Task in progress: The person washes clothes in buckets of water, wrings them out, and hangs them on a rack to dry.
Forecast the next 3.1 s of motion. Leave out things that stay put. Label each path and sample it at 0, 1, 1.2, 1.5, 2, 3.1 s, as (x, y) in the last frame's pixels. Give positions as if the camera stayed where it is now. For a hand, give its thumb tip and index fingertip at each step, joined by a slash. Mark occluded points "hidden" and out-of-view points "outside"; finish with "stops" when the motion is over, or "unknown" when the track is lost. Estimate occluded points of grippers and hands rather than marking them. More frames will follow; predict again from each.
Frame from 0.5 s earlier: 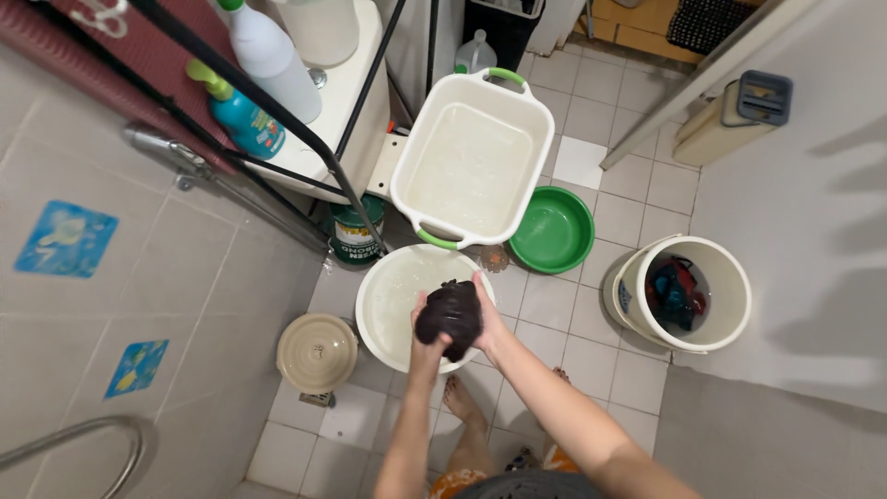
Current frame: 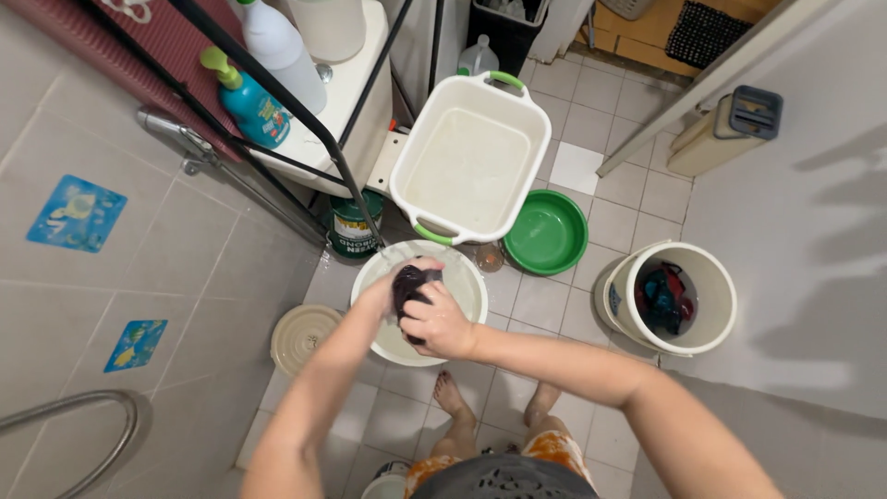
dark brown wet cloth: (412, 292) (414, 297) (425, 301) (493, 273) (655, 280) (736, 291)
left hand: (432, 257)/(433, 275) (448, 289)/(441, 288) (434, 276)/(425, 282) (459, 242)/(473, 254) (631, 244)/(624, 248) (672, 163)/(688, 151)
right hand: (406, 328)/(409, 323) (387, 336)/(390, 325) (404, 346)/(407, 334) (534, 259)/(538, 257) (709, 285)/(702, 272) (761, 303)/(764, 300)

